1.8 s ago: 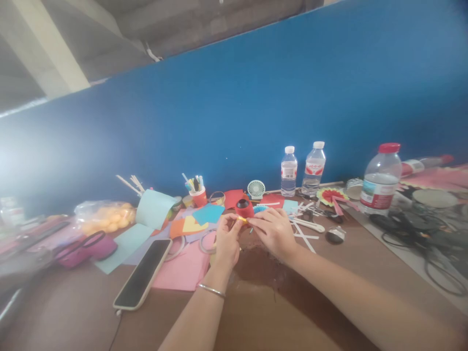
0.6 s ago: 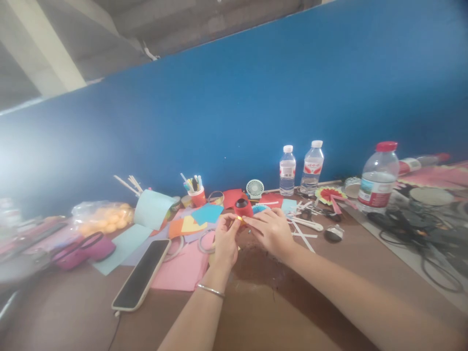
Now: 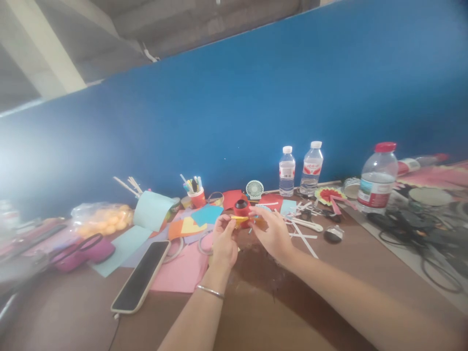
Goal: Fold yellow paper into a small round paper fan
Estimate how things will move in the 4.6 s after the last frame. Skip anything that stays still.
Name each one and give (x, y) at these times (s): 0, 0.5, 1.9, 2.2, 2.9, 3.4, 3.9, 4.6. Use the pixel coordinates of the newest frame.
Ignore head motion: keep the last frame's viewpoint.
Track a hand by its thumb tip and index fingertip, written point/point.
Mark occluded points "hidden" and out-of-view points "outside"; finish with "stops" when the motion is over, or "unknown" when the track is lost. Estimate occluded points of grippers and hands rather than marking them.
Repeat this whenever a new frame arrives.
yellow pleated paper fan: (241, 218) (240, 213) (255, 227) (260, 235) (259, 234) stops
left hand: (234, 220)/(229, 220) (229, 219)/(224, 219) (246, 228)/(248, 227) (257, 233)/(257, 233) (257, 233)/(257, 234) (255, 233)/(255, 226) (253, 229)/(254, 226) (253, 227)/(254, 227)
right hand: (253, 221)/(249, 210) (254, 220)/(254, 217) (256, 223)/(255, 223) (260, 230)/(259, 231) (259, 229)/(258, 231) (256, 233)/(256, 237) stops

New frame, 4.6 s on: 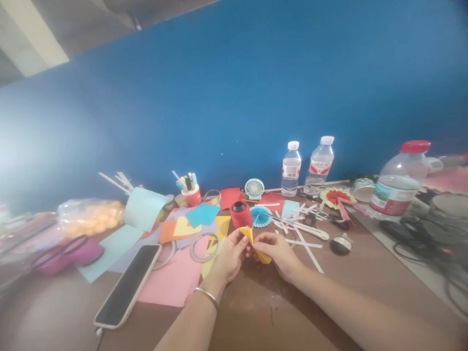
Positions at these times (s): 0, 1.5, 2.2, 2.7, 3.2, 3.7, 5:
yellow pleated paper fan: (254, 247) (247, 237) (246, 241) (248, 238) (250, 234) (243, 231) (255, 242)
left hand: (250, 238)/(252, 236) (249, 237)/(246, 227) (246, 241)/(242, 238) (240, 234)/(243, 229) (254, 240)/(250, 228) (248, 235)/(244, 230) (255, 241)/(254, 232)

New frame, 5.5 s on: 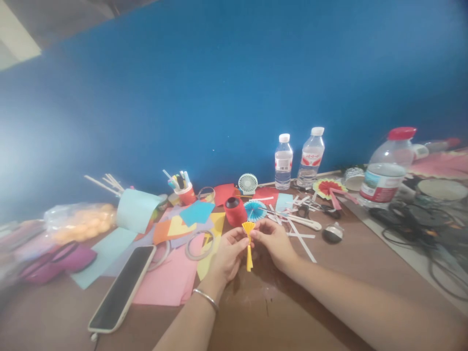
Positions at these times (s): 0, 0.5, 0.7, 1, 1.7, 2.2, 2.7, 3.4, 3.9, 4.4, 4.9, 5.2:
left hand: (251, 240)/(250, 233) (252, 245)/(254, 236) (250, 244)/(252, 237) (251, 246)/(252, 241) (252, 244)/(248, 237) (250, 241)/(249, 227) (248, 242)/(250, 232) (249, 244)/(254, 233) (249, 243)/(254, 231) (250, 239)/(250, 231) (240, 230)/(249, 233) (252, 238)/(253, 236)
right hand: (251, 233)/(257, 230) (259, 222)/(256, 222) (259, 222)/(254, 215) (255, 229)/(251, 229) (259, 222)/(257, 225) (259, 221)/(257, 223) (261, 217)/(257, 212) (256, 229)/(254, 215) (258, 227)/(255, 213) (258, 221)/(256, 211) (257, 223)/(256, 210) (252, 235)/(249, 221)

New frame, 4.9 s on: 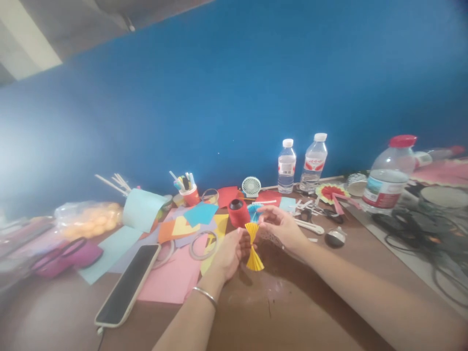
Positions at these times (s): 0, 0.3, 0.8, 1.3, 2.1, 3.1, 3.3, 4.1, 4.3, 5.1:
yellow pleated paper fan: (253, 247) (248, 251) (242, 244) (245, 236) (243, 240) (240, 242) stops
left hand: (244, 231)/(252, 234) (255, 239)/(256, 237) (246, 231)/(246, 234) (250, 237)/(253, 236) (251, 240)/(252, 243) (235, 229)/(237, 224) stops
right hand: (261, 224)/(259, 212) (256, 236)/(253, 221) (256, 234)/(255, 217) (255, 234)/(252, 233) (256, 237)/(255, 239) (262, 225)/(258, 227) (264, 226)/(264, 229) (261, 228)/(272, 236) (262, 229)/(269, 234) (266, 236)/(259, 227)

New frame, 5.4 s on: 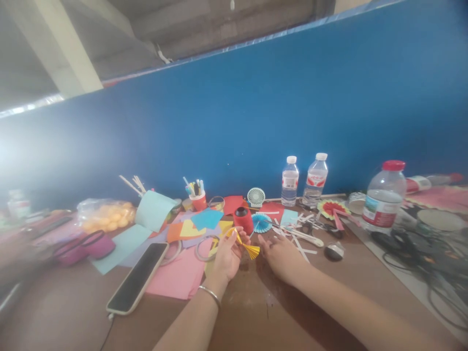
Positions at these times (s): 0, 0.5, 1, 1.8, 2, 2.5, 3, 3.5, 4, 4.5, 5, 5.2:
yellow pleated paper fan: (243, 244) (243, 245) (243, 245) (246, 245) (251, 238) (250, 242) (255, 230) (247, 235) (250, 235) (254, 234) stops
left hand: (236, 232)/(240, 228) (236, 232)/(239, 228) (236, 232)/(240, 229) (237, 240)/(239, 229) (234, 238)/(233, 226) (246, 238)/(245, 235) (240, 235)/(239, 229) (247, 236)/(245, 233) (245, 235)/(244, 234) (253, 240)/(254, 240) stops
right hand: (269, 253)/(258, 237) (284, 238)/(279, 240) (266, 241)/(262, 240) (262, 249)/(262, 250) (264, 244)/(267, 246) (261, 246)/(263, 247) (268, 238)/(270, 237) (258, 242)/(262, 245) (256, 243)/(253, 236) (258, 240)/(257, 242) (257, 243)/(259, 249) (257, 244)/(258, 248)

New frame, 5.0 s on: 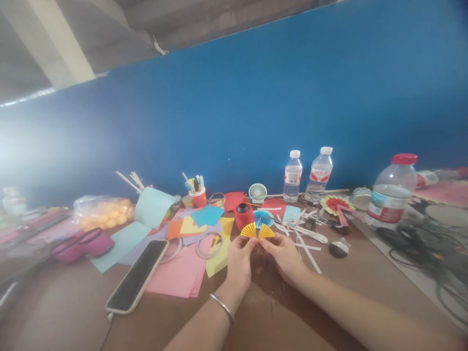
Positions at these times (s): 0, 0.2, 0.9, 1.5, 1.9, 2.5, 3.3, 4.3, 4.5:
left hand: (257, 239)/(256, 240) (257, 238)/(257, 239) (258, 239)/(258, 240) (259, 241)/(259, 240) (261, 240)/(261, 242) (264, 242)/(266, 243) (259, 239)/(261, 233) (256, 237)/(255, 231) (253, 235)/(250, 230)
right hand: (260, 240)/(262, 246) (260, 241)/(261, 245) (259, 240)/(258, 241) (262, 239)/(262, 245) (262, 238)/(264, 245) (265, 235)/(263, 236) (265, 234)/(262, 219) (271, 235)/(271, 237) (269, 230)/(266, 233)

